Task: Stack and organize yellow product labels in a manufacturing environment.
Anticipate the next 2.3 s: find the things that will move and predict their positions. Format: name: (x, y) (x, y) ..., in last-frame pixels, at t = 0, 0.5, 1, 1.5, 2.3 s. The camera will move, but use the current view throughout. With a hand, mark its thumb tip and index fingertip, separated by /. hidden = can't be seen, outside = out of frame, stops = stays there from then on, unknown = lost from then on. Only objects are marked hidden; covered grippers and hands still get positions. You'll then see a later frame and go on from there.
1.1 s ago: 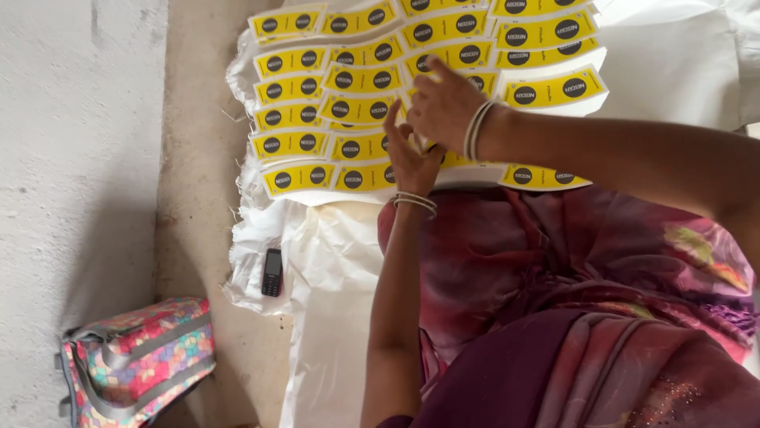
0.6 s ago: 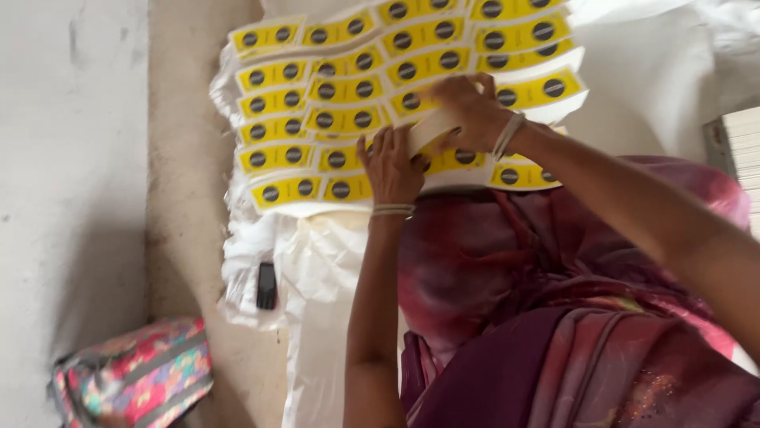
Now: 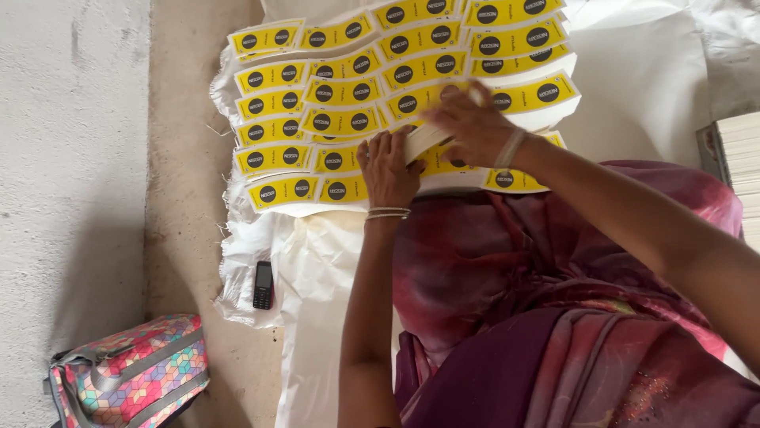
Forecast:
stack of yellow labels: (427, 139) (419, 140) (425, 129) (449, 146) outside
left hand: (422, 163)/(405, 125) (425, 160)/(386, 111) (428, 151)/(378, 107) (451, 168)/(428, 127) outside
right hand: (451, 145)/(440, 96) (449, 136)/(425, 111) (438, 153)/(438, 112) (478, 158)/(481, 125) outside

